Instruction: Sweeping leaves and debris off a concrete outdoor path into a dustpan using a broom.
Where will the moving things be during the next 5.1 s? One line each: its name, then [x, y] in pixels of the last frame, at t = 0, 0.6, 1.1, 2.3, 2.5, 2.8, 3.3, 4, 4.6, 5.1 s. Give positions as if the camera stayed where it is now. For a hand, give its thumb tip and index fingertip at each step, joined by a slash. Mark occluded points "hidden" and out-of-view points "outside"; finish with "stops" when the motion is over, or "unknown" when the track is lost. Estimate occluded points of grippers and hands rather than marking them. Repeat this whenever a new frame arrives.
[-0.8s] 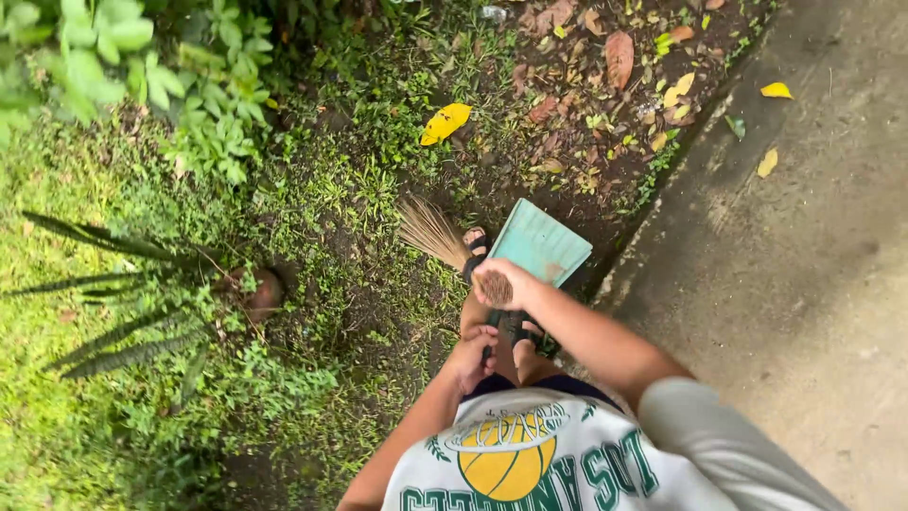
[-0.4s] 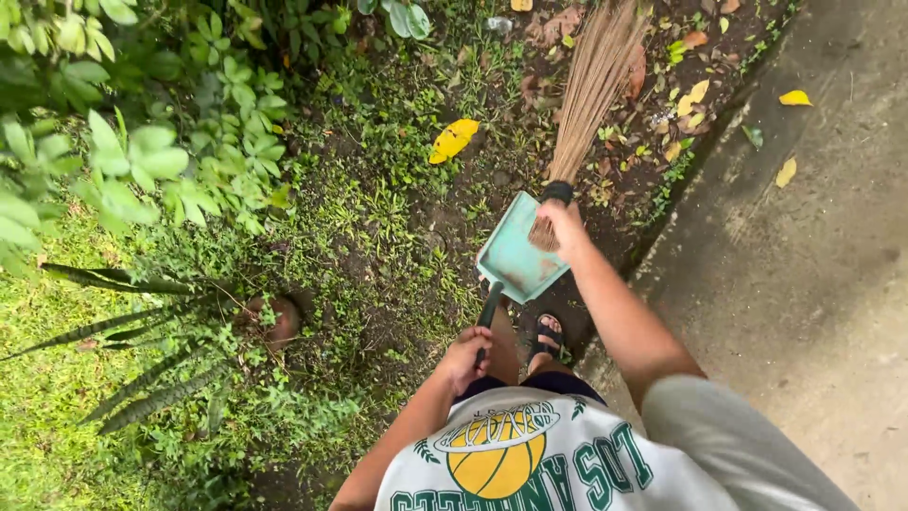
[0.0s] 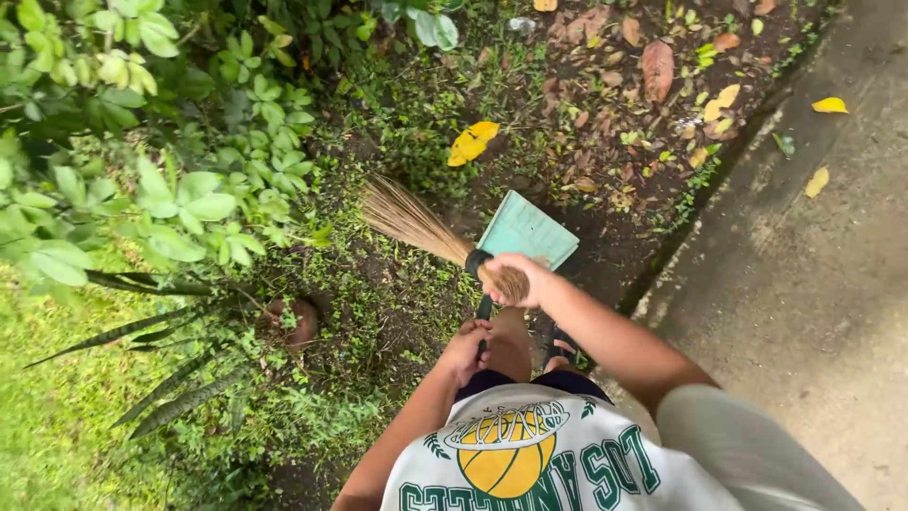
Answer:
brown stick broom: [437, 238] [397, 228] [502, 153] [623, 89] [614, 124] [689, 72] [695, 166] [672, 213] [628, 192] [613, 267]
teal dustpan with black handle: [525, 241] [488, 232] [479, 235] [510, 200] [530, 180] [582, 112] [639, 75] [609, 125] [611, 110] [609, 115]
left hand: [487, 331]/[488, 327] [460, 326]/[461, 326] [462, 325]/[460, 318] [494, 274]/[490, 270] [508, 251]/[505, 248] [538, 201]/[536, 198] [538, 117]/[545, 111] [519, 100]/[525, 98] [525, 90]/[531, 87] [536, 81]/[540, 81]
right hand: [491, 263]/[485, 276] [432, 272]/[429, 276] [491, 232]/[490, 233] [593, 187]/[591, 176] [645, 160]/[620, 159] [657, 171]/[663, 167] [661, 205]/[641, 199] [633, 210]/[619, 208] [591, 200]/[583, 190] [595, 225]/[589, 214]

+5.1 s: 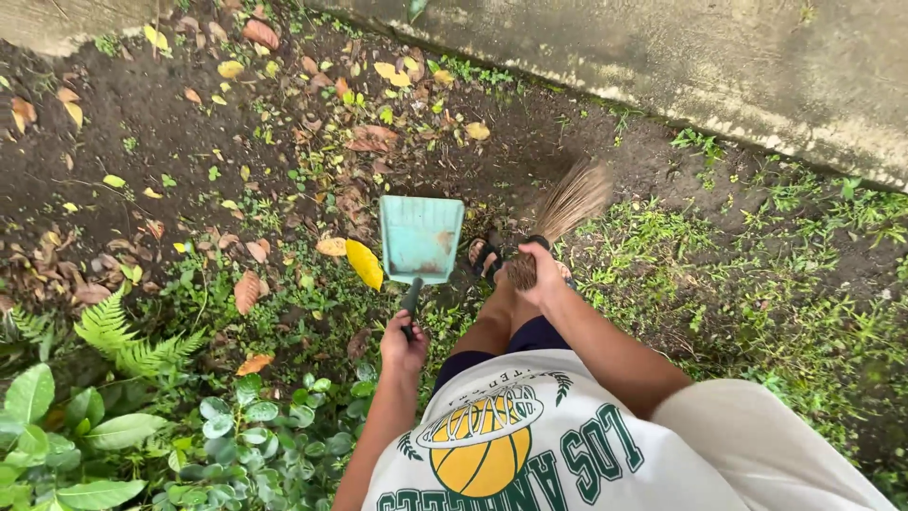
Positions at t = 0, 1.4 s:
brown stick broom: [562, 217] outside
teal dustpan with black handle: [420, 241] [510, 41]
left hand: [406, 318]/[404, 312] [473, 121]/[472, 119]
right hand: [521, 246]/[511, 251] [780, 16]/[759, 23]

